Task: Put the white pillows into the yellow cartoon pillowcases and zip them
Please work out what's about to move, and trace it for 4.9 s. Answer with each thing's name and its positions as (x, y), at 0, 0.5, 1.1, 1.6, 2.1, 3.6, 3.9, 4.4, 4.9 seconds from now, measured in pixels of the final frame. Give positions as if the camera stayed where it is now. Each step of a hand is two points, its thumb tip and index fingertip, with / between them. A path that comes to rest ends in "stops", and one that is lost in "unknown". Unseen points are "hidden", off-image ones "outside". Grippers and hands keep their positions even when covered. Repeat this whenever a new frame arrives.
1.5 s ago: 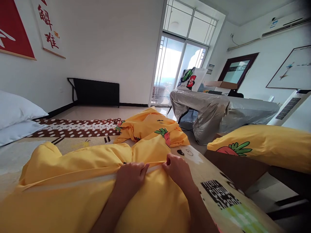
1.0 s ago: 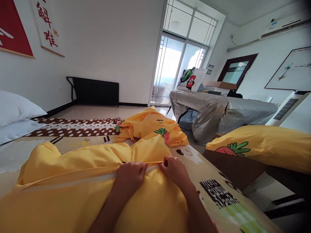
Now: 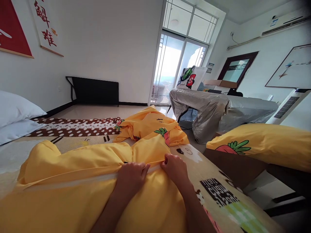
right hand: (166, 162)/(166, 164) (163, 163)/(164, 167) (165, 163)/(165, 165) (164, 163)/(163, 166) (165, 164)/(162, 164) (166, 166)/(162, 167) stops

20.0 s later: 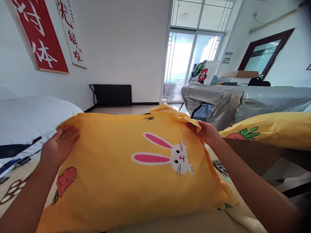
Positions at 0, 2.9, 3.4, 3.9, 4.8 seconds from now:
pillow in yellow rabbit pillowcase: hidden (137, 171) (137, 166) (134, 163) (136, 160)

